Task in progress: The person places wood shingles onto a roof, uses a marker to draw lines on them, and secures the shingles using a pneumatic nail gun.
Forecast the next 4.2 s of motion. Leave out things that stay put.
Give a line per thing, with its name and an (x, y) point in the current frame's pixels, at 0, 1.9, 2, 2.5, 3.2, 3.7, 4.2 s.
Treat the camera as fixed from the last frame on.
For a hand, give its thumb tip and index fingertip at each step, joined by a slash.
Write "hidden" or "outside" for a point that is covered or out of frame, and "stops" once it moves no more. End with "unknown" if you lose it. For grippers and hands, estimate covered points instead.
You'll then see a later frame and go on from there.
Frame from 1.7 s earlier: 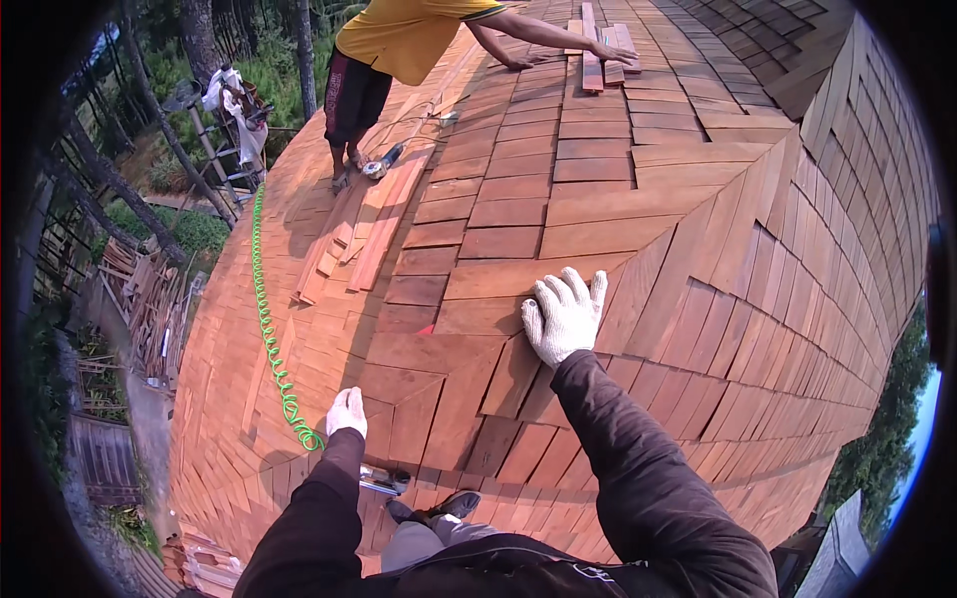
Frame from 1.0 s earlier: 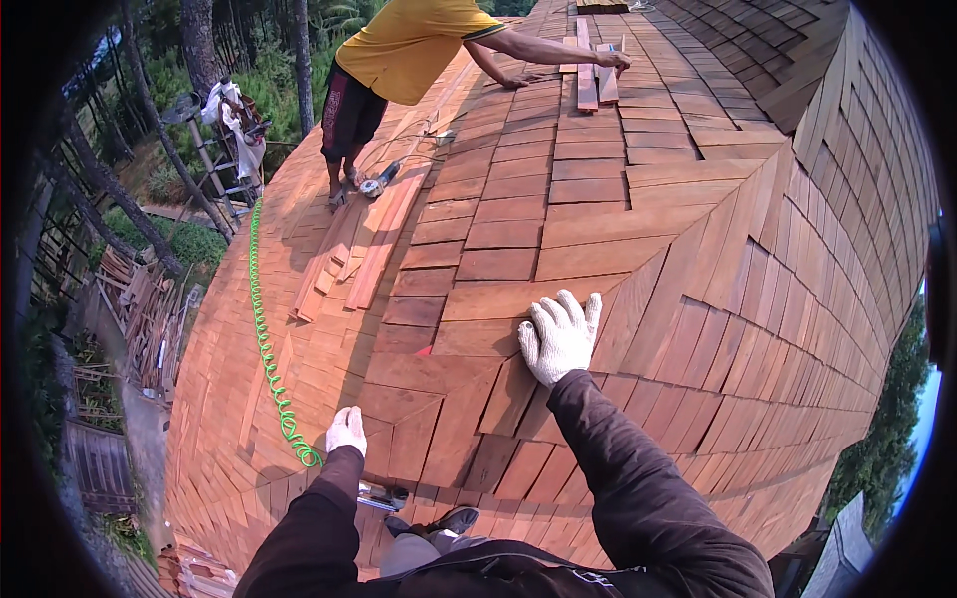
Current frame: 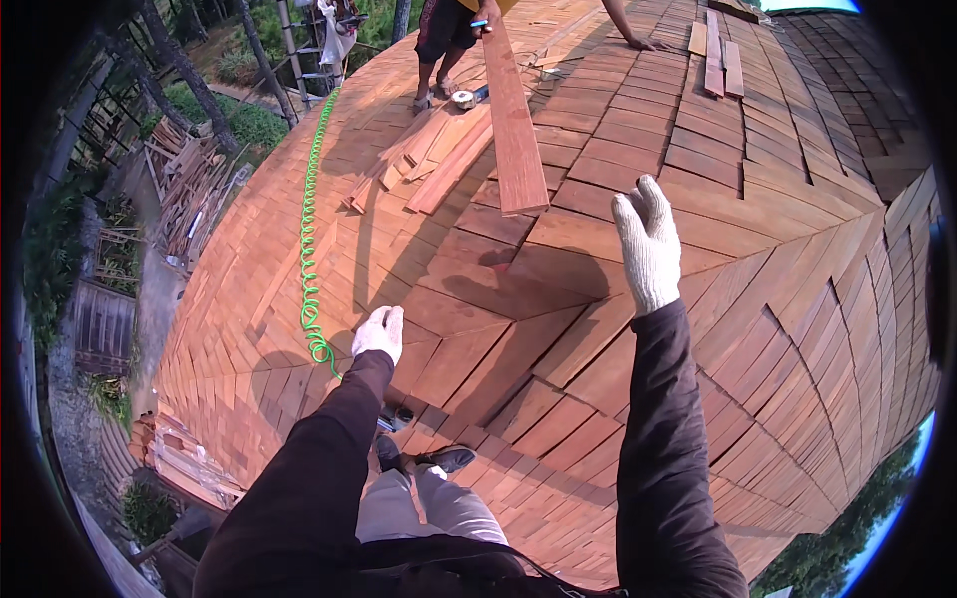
long reddish wooden plank: (513, 120) (448, 505) (448, 495) (435, 471) (406, 466) (406, 464) (413, 468)
left hand: (397, 310)/(387, 312) (411, 285)/(424, 283) (413, 292)/(423, 286) (399, 271)/(408, 263) (393, 245)/(402, 238) (398, 249)/(411, 240) (409, 297)/(425, 285)
right hand: (617, 203)/(641, 184) (397, 503)/(423, 517) (389, 465)/(409, 487) (386, 435)/(387, 447) (356, 426)/(356, 441) (366, 433)/(365, 446) (371, 450)/(376, 456)

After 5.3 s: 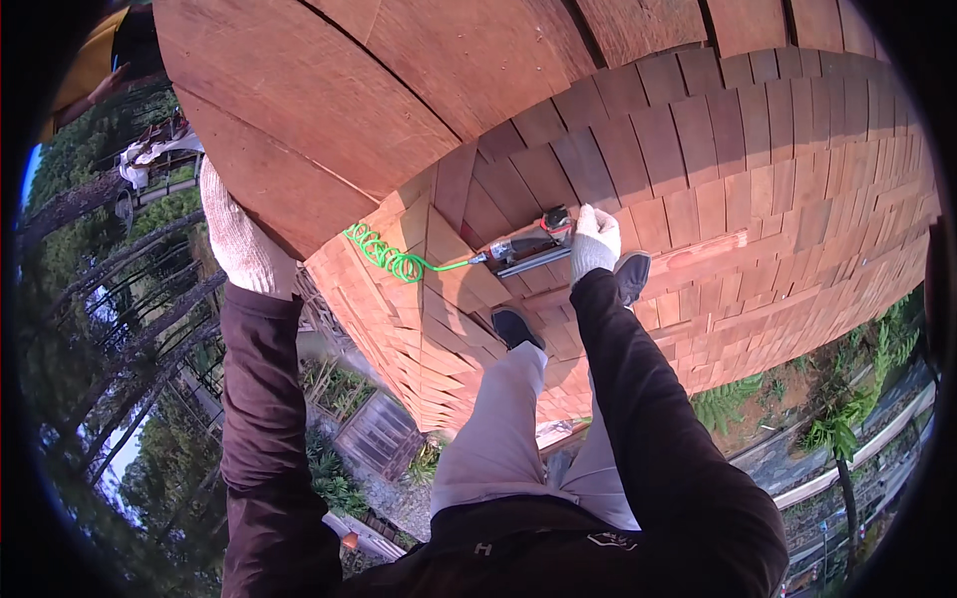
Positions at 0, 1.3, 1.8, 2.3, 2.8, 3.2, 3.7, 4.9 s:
pneumatic nail gun with green coiled hose: (535, 241) (537, 238) (536, 237) (543, 239) (599, 252) (624, 286) (623, 317) (612, 343)
left hand: (215, 174)/(225, 139) (458, 175)/(410, 153) (449, 177)/(410, 158) (444, 173)/(410, 151) (452, 170)/(414, 148) (446, 168)/(400, 146) (447, 171)/(420, 158) (451, 181)/(410, 167)
right hand: (577, 206)/(579, 211) (516, 227)/(516, 234) (513, 229)/(515, 236) (508, 230)/(516, 231) (586, 233)/(587, 231) (620, 266)/(614, 264) (620, 301)/(615, 301) (607, 340)/(606, 336)

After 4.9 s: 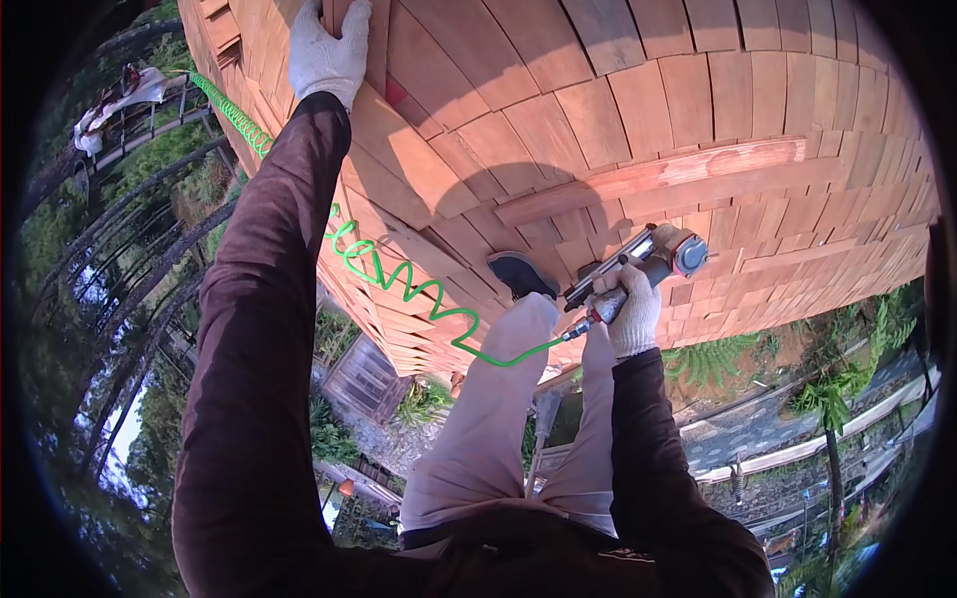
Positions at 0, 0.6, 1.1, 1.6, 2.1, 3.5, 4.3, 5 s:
long reddish wooden plank: (650, 176) (650, 176) (654, 179) (620, 197) (617, 212) (613, 211) (612, 210) (604, 206)
pneumatic nail gun with green coiled hose: (636, 272) (633, 263) (655, 263) (665, 260) (676, 258) (694, 248) (694, 244) (667, 249)
left hand: (366, 2)/outside (532, 192)/(547, 224) (537, 183)/(555, 199) (497, 219)/(517, 223) (501, 224)/(517, 227) (534, 207)/(558, 225) (533, 210)/(557, 228) (519, 220)/(526, 242)
right hand: (625, 268)/(623, 261) (618, 263)/(633, 260) (636, 264)/(643, 263) (650, 269)/(649, 266) (663, 266)/(656, 265) (687, 248)/(681, 249) (686, 248)/(678, 247) (662, 251)/(662, 250)

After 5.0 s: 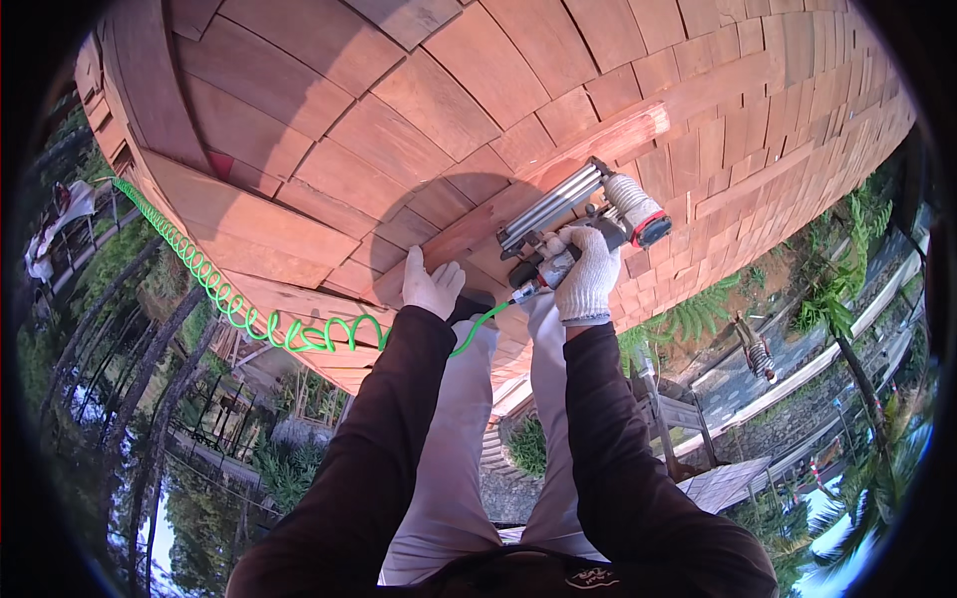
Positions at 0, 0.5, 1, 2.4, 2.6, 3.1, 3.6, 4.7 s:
pneumatic nail gun with green coiled hose: (588, 224) (570, 313) (549, 297) (650, 178) (641, 179) (555, 243) (408, 331) (370, 337)
left hand: (420, 244)/(443, 263) (185, 68)/(130, 68) (283, 30)/outside (184, 89)/(144, 107) (183, 97)/(142, 118) (185, 87)/(148, 104) (193, 77)/(149, 90) (170, 90)/(131, 103)
right hand: (581, 230)/(582, 227) (541, 325)/(543, 324) (532, 302)/(534, 294) (645, 176)/(645, 177) (640, 180)/(641, 176) (541, 249)/(545, 247) (394, 337)/(396, 338) (355, 341)/(353, 344)

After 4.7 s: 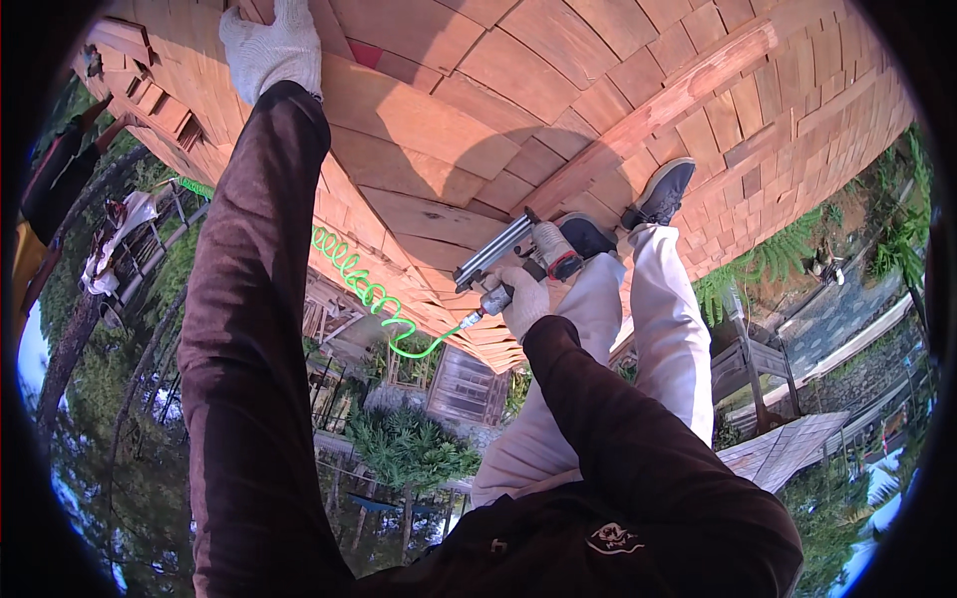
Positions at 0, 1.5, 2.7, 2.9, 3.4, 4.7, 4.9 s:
pneumatic nail gun with green coiled hose: (519, 262) (520, 265) (561, 225) (576, 219) (644, 168) (724, 107) (738, 111)
left hand: outside/(223, 14) outside/(218, 25) outside/(225, 28) outside/(227, 30) outside/(228, 30) outside/(234, 27) (290, 0)/(242, 25)
right hand: (502, 269)/(499, 273) (503, 274)/(502, 274) (545, 228)/(545, 225) (567, 228)/(567, 225) (627, 172)/(623, 170) (720, 110)/(719, 101) (736, 112)/(732, 107)

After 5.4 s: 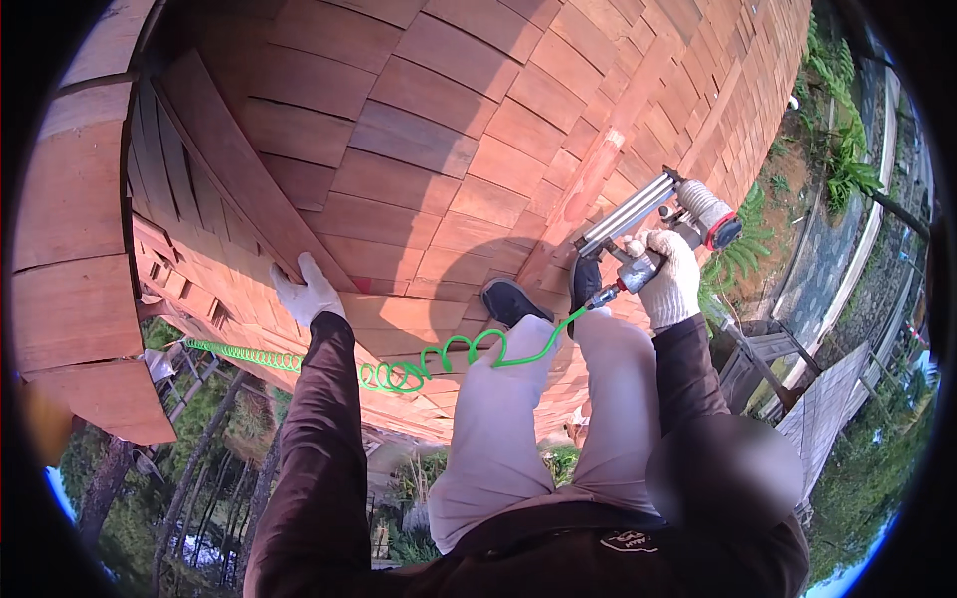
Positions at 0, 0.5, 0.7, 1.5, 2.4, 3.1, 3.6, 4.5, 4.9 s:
pneumatic nail gun with green coiled hose: (661, 236) (593, 158) (608, 113) (408, 77) (405, 72) (430, 46) (434, 54) (459, 76) (538, 98)
left hand: (304, 254)/(274, 263) (310, 260)/(280, 266) (314, 258)/(281, 267) (312, 240)/(281, 255) (351, 346)/(340, 348) (392, 316)/(336, 323) (394, 309)/(346, 314) (348, 317)/(323, 308) (314, 269)/(294, 265)
right hand: (658, 238)/(654, 238) (596, 158)/(591, 155) (601, 122)/(593, 120) (402, 76)/(402, 66) (393, 71)/(394, 67) (435, 39)/(440, 39) (441, 45)/(446, 42) (451, 67)/(457, 70) (543, 74)/(547, 81)

